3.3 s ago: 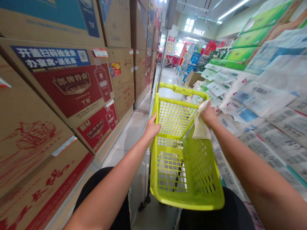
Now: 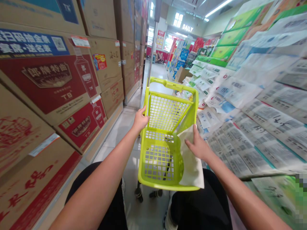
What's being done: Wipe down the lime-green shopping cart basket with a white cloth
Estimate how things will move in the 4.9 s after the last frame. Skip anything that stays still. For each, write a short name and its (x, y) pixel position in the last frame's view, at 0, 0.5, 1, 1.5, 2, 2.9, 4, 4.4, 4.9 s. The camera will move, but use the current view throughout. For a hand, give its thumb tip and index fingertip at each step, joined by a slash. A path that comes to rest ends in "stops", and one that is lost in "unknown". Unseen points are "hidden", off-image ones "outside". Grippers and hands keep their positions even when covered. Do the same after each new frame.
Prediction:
lime-green shopping cart: (169, 136) (171, 139) (167, 136) (172, 138) (171, 135) (174, 137) (169, 135) (169, 131) (169, 130)
white cloth: (190, 160) (190, 122) (192, 159) (194, 144) (192, 145) (193, 128) (192, 163) (190, 156) (192, 169)
right hand: (186, 139)/(196, 124) (190, 110)/(200, 101) (187, 142)/(197, 128) (189, 128)/(201, 116) (188, 130)/(195, 119) (191, 116)/(200, 109) (198, 154)/(194, 145) (195, 170)/(189, 172) (164, 170)/(161, 176)

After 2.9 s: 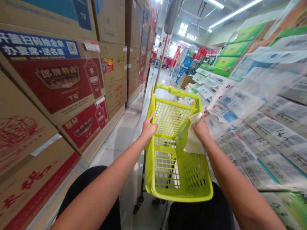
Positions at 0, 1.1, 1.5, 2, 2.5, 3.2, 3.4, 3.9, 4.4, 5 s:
lime-green shopping cart: (177, 144) (171, 142) (171, 138) (172, 137) (172, 137) (173, 137) (173, 137) (175, 137) (172, 141) (172, 141)
white cloth: (194, 135) (194, 173) (192, 165) (194, 180) (183, 180) (183, 192) (183, 187) (170, 191) (164, 196) (161, 193)
right hand: (193, 124)/(203, 117) (200, 164)/(197, 154) (197, 181)/(190, 182) (165, 179)/(162, 185) (176, 192)/(171, 182) (165, 192)/(160, 188) (165, 194)/(166, 190) (156, 157)/(157, 157) (159, 172)/(152, 174) (153, 180)/(153, 180)

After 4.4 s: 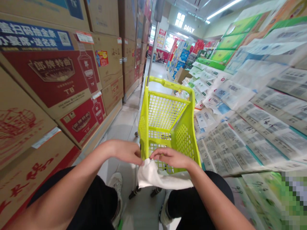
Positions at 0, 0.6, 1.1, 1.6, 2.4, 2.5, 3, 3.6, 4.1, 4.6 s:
lime-green shopping cart: (169, 130) (169, 130) (169, 130) (167, 131) (166, 118) (165, 116) (162, 118) (165, 115) (168, 116) (163, 118)
white cloth: (162, 177) (159, 174) (144, 145) (143, 145) (178, 136) (181, 134) (186, 132) (162, 132) (175, 134) (190, 136)
left hand: (145, 162)/(139, 163) (140, 167)/(139, 168) (133, 119)/(131, 115) (136, 116)/(135, 113) (138, 98)/(132, 95) (137, 97)/(134, 94) (123, 94)/(130, 92) (126, 95)/(127, 96) (135, 100)/(136, 100) (123, 96)/(125, 94)
right hand: (157, 158)/(151, 160) (152, 164)/(152, 164) (149, 116)/(155, 119) (141, 140)/(146, 127) (183, 137)/(181, 132) (184, 133)/(185, 132) (189, 126)/(188, 130) (168, 123)/(164, 120) (178, 124)/(176, 129) (193, 128)/(191, 134)

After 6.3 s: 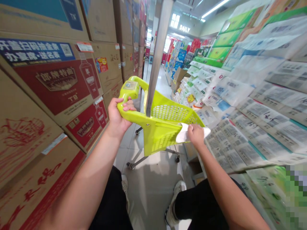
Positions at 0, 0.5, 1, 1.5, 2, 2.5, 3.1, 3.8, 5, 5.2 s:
lime-green shopping cart: (160, 118) (163, 116) (158, 118) (159, 117) (160, 116) (169, 114) (170, 113) (169, 110) (176, 113) (179, 114)
white cloth: (188, 133) (159, 129) (185, 130) (160, 129) (180, 128) (181, 123) (179, 122) (182, 122) (208, 114) (205, 114)
left hand: (123, 97)/(125, 97) (130, 100)/(132, 102) (122, 97)/(124, 99) (122, 98)/(124, 97) (120, 94)/(126, 93) (138, 102)/(140, 101) (150, 107)/(156, 108) (152, 108)/(157, 111) (165, 115)/(164, 107) (170, 115)/(173, 111)
right hand: (189, 125)/(188, 129) (165, 118)/(161, 122) (187, 121)/(186, 125) (164, 125)/(164, 121) (177, 121)/(178, 121) (181, 115)/(178, 117) (181, 114)/(175, 114) (182, 124)/(181, 112) (210, 112)/(196, 110) (196, 110)/(188, 108)

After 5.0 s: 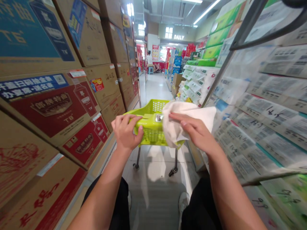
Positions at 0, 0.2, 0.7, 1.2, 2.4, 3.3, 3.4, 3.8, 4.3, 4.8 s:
white cloth: (185, 121) (188, 121) (177, 123) (175, 128) (172, 135) (174, 136) (173, 138) (174, 132) (176, 133) (176, 134)
left hand: (144, 127)/(143, 119) (149, 127)/(151, 122) (145, 124)/(150, 124) (141, 125)/(143, 129) (137, 129)/(140, 131) (131, 127)/(137, 130) (133, 127)/(138, 130) (135, 128)/(140, 130) (137, 126)/(142, 129) (139, 126)/(143, 127)
right hand: (184, 119)/(173, 118) (176, 118)/(171, 116) (162, 110)/(168, 119) (160, 145)/(159, 126) (158, 135)/(164, 119) (152, 126)/(168, 124) (151, 118)/(169, 126) (164, 123)/(169, 119) (161, 114)/(170, 121) (164, 120)/(171, 118)

